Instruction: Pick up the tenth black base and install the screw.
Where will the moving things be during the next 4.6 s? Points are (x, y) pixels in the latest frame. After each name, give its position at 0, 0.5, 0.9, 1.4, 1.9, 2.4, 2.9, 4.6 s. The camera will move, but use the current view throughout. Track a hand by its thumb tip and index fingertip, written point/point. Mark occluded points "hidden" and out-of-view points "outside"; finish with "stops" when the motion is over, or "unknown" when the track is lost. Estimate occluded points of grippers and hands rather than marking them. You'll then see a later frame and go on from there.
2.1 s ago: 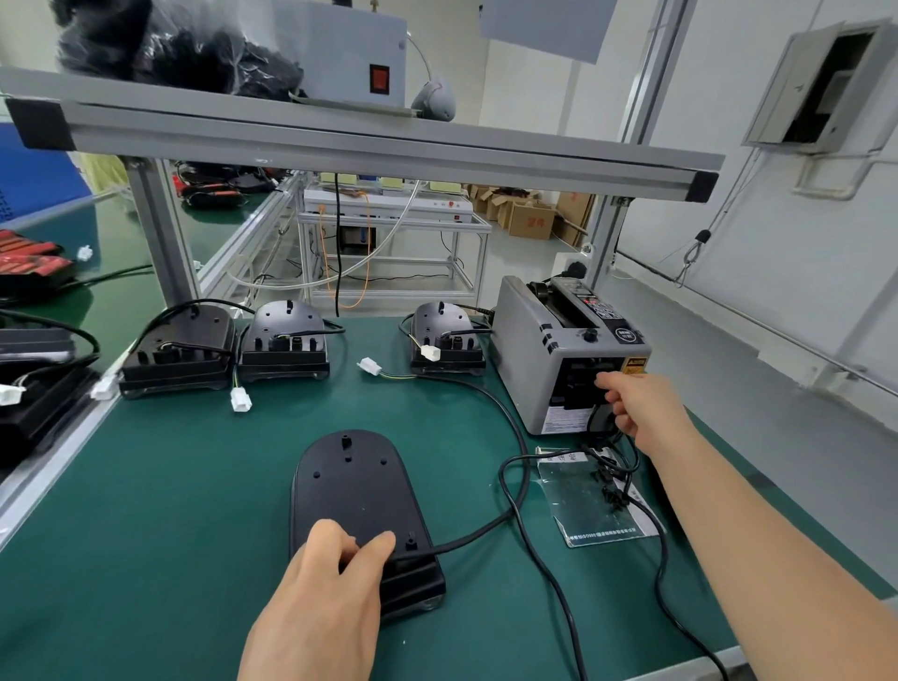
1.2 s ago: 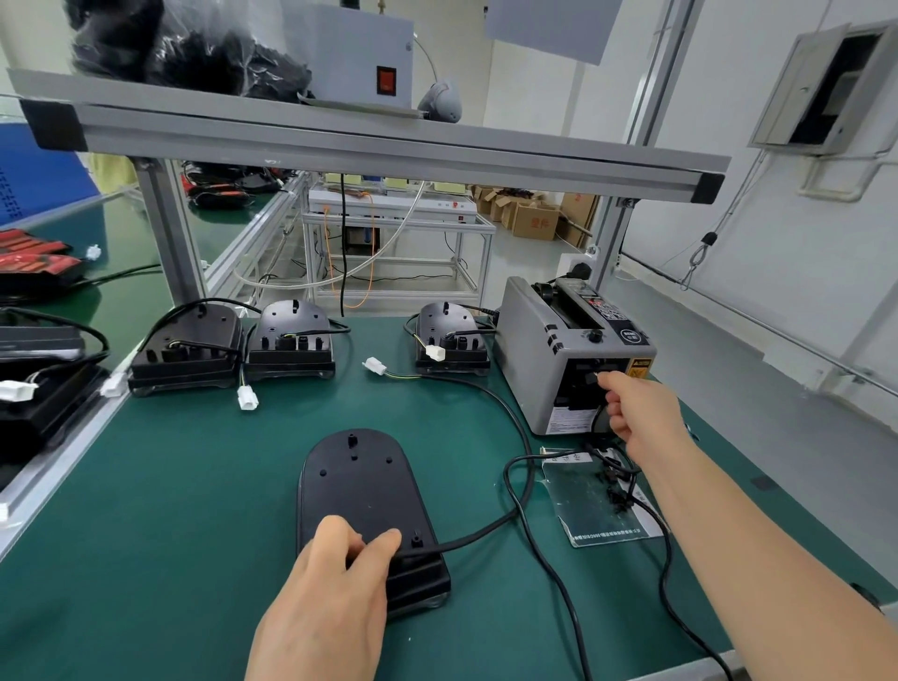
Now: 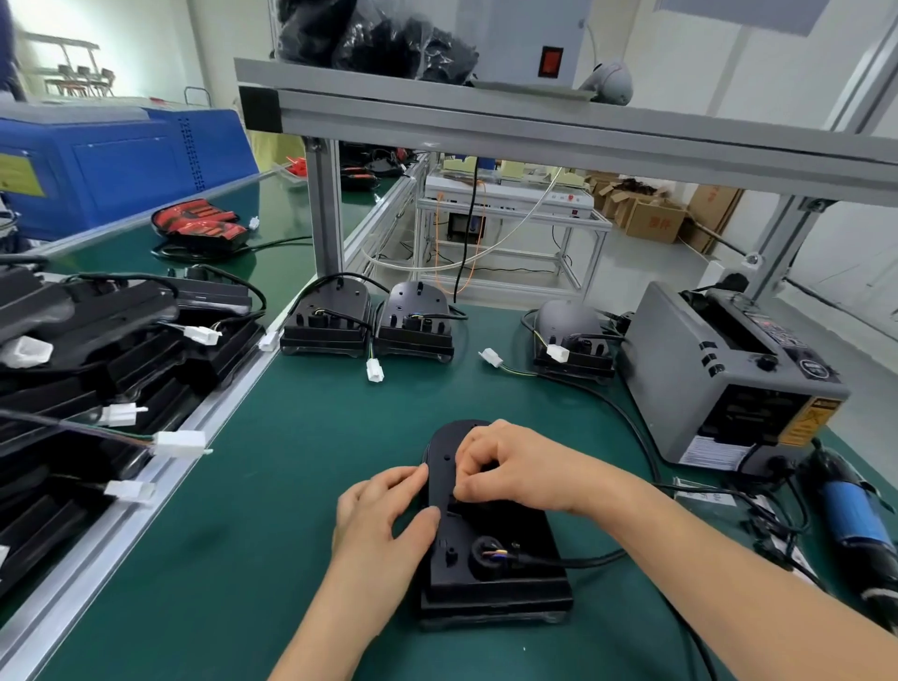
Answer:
left hand: (430, 499)/(433, 451) (428, 501)/(430, 452) (427, 498)/(429, 452) (427, 499)/(429, 451) (426, 496)/(430, 451) (432, 489)/(429, 451) (442, 485)/(427, 459) (455, 485)/(463, 489)
right hand: (450, 493)/(462, 499) (447, 488)/(463, 497) (447, 487)/(464, 493) (447, 483)/(460, 492) (450, 484)/(461, 488) (450, 488)/(466, 498) (451, 490)/(463, 495) (559, 507)/(563, 506)

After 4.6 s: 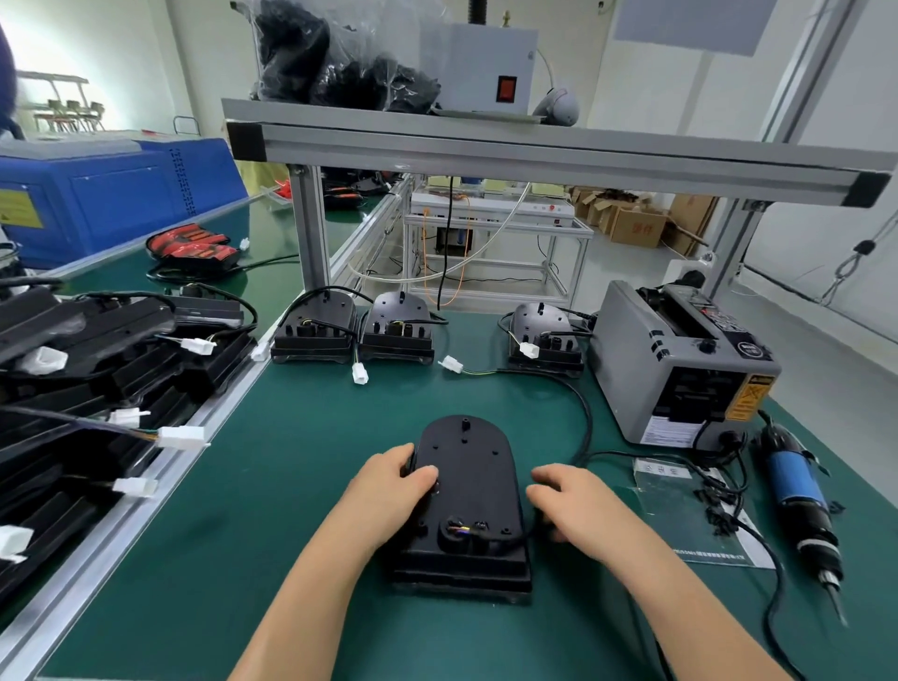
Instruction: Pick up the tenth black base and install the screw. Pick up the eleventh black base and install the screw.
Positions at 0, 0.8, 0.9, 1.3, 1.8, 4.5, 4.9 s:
black plastic base with cable: (467, 501) (485, 522) (492, 505) (580, 370) (475, 377) (147, 281) (154, 284)
small piece of clear tape: hidden (449, 530) (457, 509) (555, 353) (447, 370) hidden hidden
right hand: (527, 483)/(533, 485) (508, 456)/(488, 468) (522, 438)/(489, 445) (614, 316)/(580, 340) (500, 333)/(487, 351) (468, 442)/(461, 420) (467, 445)/(459, 421)

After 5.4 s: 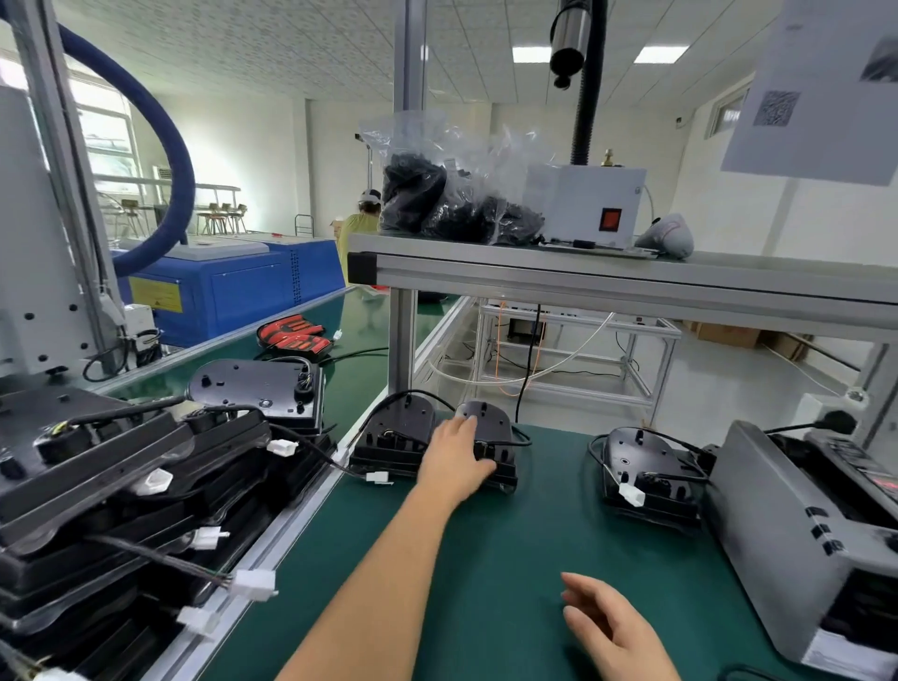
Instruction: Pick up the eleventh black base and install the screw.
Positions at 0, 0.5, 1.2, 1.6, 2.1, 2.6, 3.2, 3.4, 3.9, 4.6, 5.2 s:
black plastic base with cable: (484, 444) (492, 456) (562, 582) (578, 657) outside outside outside outside outside outside outside
left hand: (486, 455)/(468, 416) (491, 457)/(494, 441) (553, 556)/(564, 526) (594, 659)/(608, 605) outside outside outside outside outside outside outside
right hand: (562, 618)/(552, 587) (615, 610)/(603, 579) (644, 610)/(628, 601) (664, 612)/(641, 627) outside outside outside outside outside outside outside

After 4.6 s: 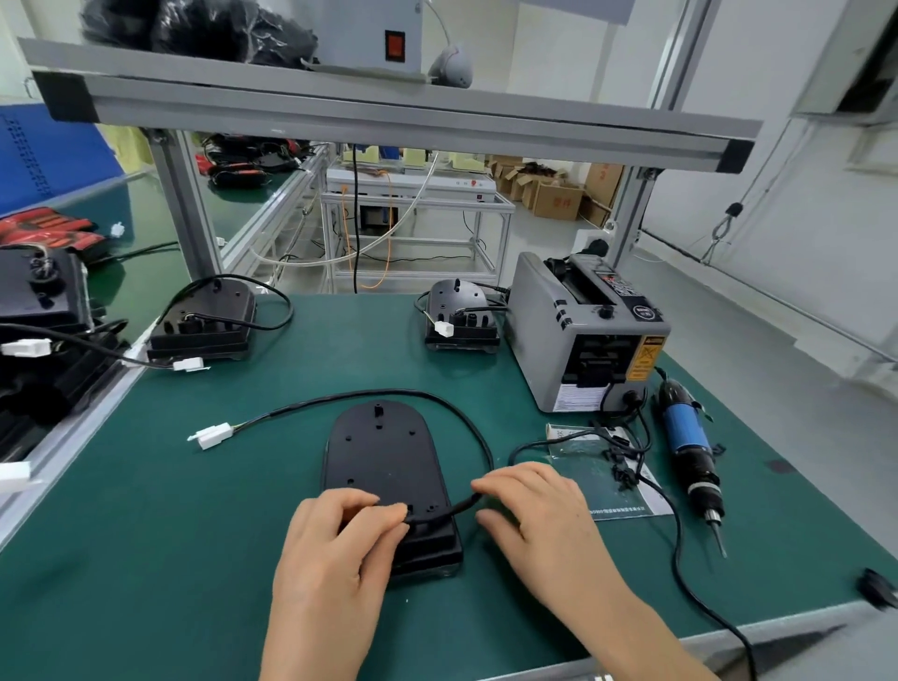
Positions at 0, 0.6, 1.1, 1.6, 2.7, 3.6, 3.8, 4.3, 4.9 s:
small black cable clamp: hidden hidden hidden (444, 486) (422, 521) (412, 502) (410, 500) hidden hidden
left hand: (393, 529)/(401, 513) (399, 528)/(404, 514) (399, 525)/(404, 517) (404, 496)/(409, 482) (397, 533)/(402, 511) (402, 520)/(404, 518) (396, 498)/(408, 502) (412, 496)/(406, 531) (410, 495)/(400, 529)
right hand: (479, 519)/(474, 493) (615, 441)/(627, 453) (613, 441)/(614, 455) (438, 485)/(440, 490) (422, 522)/(437, 524) (409, 512)/(421, 495) (405, 511)/(414, 497) (410, 515)/(410, 504) (604, 442)/(621, 455)

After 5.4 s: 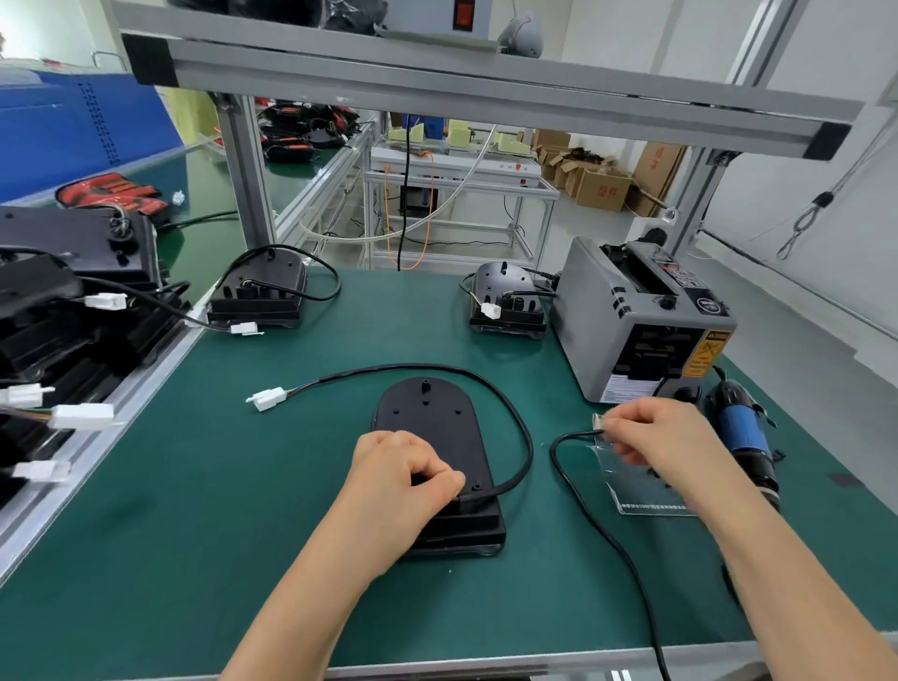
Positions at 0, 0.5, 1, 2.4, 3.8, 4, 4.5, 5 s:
small black cable clamp: hidden (462, 481) hidden (455, 491) hidden hidden (445, 491) hidden
small black screw: (598, 431) (464, 470) (459, 477) (460, 486) (449, 483) stops
left hand: (459, 474)/(449, 508) (452, 470)/(458, 499) (449, 474)/(450, 499) (453, 503)/(449, 493) (445, 494)/(443, 480) (444, 495)/(443, 489) stops
right hand: (606, 421)/(599, 427) (466, 473)/(460, 469) (459, 481)/(454, 478) (458, 485)/(467, 489) (447, 484)/(446, 481) stops

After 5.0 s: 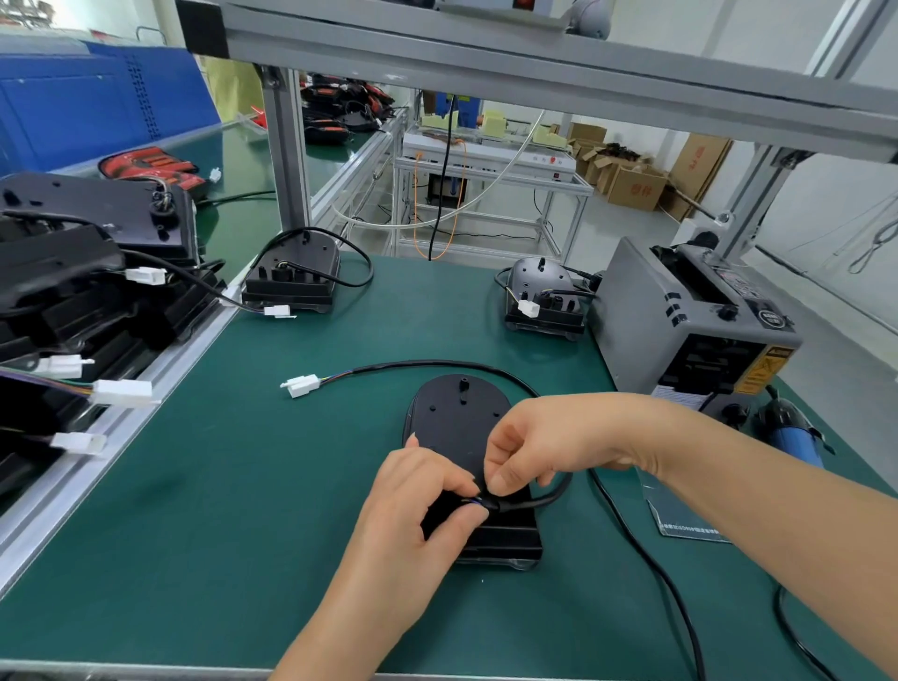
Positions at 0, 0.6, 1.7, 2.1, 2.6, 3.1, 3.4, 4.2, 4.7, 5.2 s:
blue and black electric screwdriver: (794, 441) (794, 441) (794, 441) (794, 441) (794, 441) (805, 480) (855, 476) (660, 283) (595, 293) (585, 299)
left hand: (484, 503)/(480, 496) (483, 516)/(482, 516) (475, 511)/(483, 518) (481, 510)/(491, 511) (478, 515)/(486, 518) (470, 520)/(482, 525) (473, 520)/(482, 523) (477, 521)/(486, 523) (481, 514)/(489, 514) (481, 509)/(488, 514)
right hand: (482, 486)/(488, 487) (482, 487)/(489, 484) (475, 481)/(489, 480) (475, 454)/(489, 473) (698, 377)/(707, 405) (757, 457)/(784, 459) (799, 435)/(806, 465) (634, 218)/(621, 236) (569, 248)/(547, 249) (552, 255)/(534, 257)

